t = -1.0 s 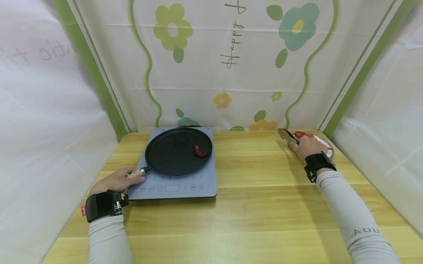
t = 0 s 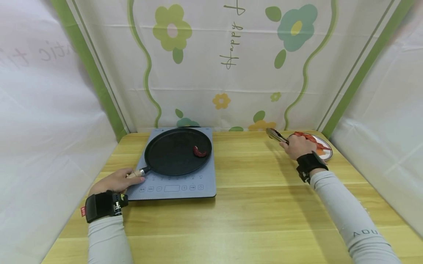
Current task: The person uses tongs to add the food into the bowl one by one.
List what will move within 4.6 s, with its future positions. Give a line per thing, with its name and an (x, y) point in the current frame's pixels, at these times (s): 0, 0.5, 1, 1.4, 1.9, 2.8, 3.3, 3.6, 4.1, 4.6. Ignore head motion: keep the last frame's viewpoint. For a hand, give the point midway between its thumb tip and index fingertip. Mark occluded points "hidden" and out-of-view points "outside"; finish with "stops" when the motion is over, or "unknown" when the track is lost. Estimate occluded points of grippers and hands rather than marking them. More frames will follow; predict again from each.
metal tongs with black grips: (279, 137) (274, 137) (268, 138) (266, 138) (262, 138) (251, 136) (247, 135) (243, 136) (238, 135) (231, 135)
small round red food piece: hidden hidden hidden hidden hidden (243, 132) (239, 131) (236, 131) (230, 131) (223, 131)
right hand: (287, 147) (281, 146) (276, 147) (273, 148) (270, 148) (260, 147) (255, 146) (251, 144) (246, 144) (240, 144)

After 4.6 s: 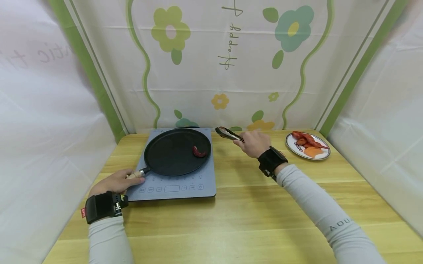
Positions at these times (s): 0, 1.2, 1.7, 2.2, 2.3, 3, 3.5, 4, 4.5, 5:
metal tongs with black grips: (230, 135) (216, 138) (210, 140) (207, 139) (207, 139) (205, 140) (205, 142) (209, 141) (213, 145) (222, 147)
small round red food piece: (222, 131) (208, 135) (203, 137) (200, 137) (200, 137) (200, 138) (199, 142) stops
right hand: (239, 144) (223, 147) (219, 149) (216, 147) (216, 147) (215, 149) (214, 149) (218, 150) (221, 152) (230, 153)

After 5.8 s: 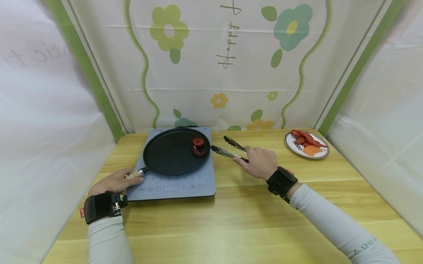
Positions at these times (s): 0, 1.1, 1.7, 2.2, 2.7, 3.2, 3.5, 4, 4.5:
metal tongs with black grips: (233, 150) (253, 152) (267, 154) (275, 156) (284, 155) (295, 153) (303, 149) (309, 146) (311, 145)
right hand: (241, 156) (262, 160) (276, 161) (284, 164) (295, 163) (308, 160) (314, 158) (324, 156) (323, 158)

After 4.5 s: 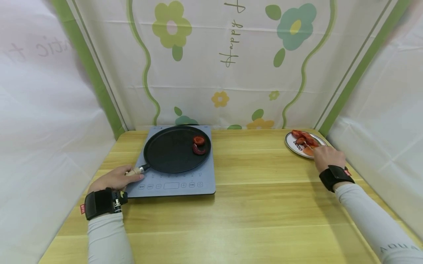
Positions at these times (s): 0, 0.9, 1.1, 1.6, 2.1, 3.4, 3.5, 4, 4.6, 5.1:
metal tongs with black grips: (311, 145) (312, 141) (312, 139) (312, 136) (312, 136) (315, 141) stops
right hand: (323, 159) (318, 155) (318, 153) (316, 151) (317, 150) (325, 156) (326, 157) (332, 155) (337, 152) (339, 153)

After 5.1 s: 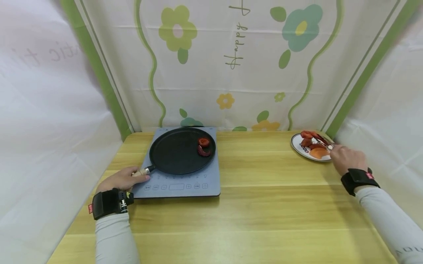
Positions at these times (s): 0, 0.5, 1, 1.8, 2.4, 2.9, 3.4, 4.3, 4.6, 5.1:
metal tongs with black grips: (324, 143) (322, 143) (319, 146) (313, 148) (311, 149) (305, 151) (301, 151) (288, 155) (285, 156) (281, 157)
long red chicken wing: (312, 136) (309, 137) (304, 140) (300, 141) (299, 140) (295, 140) (291, 138) (280, 141) (277, 141) (272, 142)
right hand: (347, 155) (345, 157) (338, 155) (331, 160) (326, 162) (318, 164) (312, 165) (296, 171) (293, 172) (288, 173)

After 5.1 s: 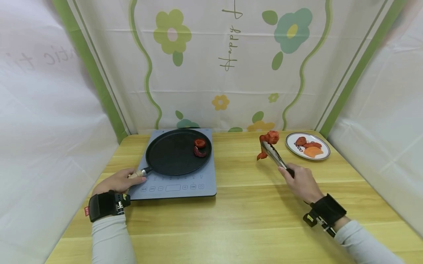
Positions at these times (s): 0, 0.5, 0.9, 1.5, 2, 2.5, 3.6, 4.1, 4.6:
metal tongs with black grips: (275, 156) (271, 158) (265, 159) (259, 160) (252, 159) (244, 157) (223, 154) (213, 155) (206, 154)
long red chicken wing: (266, 142) (261, 144) (255, 143) (248, 145) (240, 145) (231, 140) (207, 140) (197, 144) (190, 149)
right hand: (282, 171) (277, 171) (272, 171) (266, 173) (259, 172) (250, 169) (232, 167) (223, 167) (218, 164)

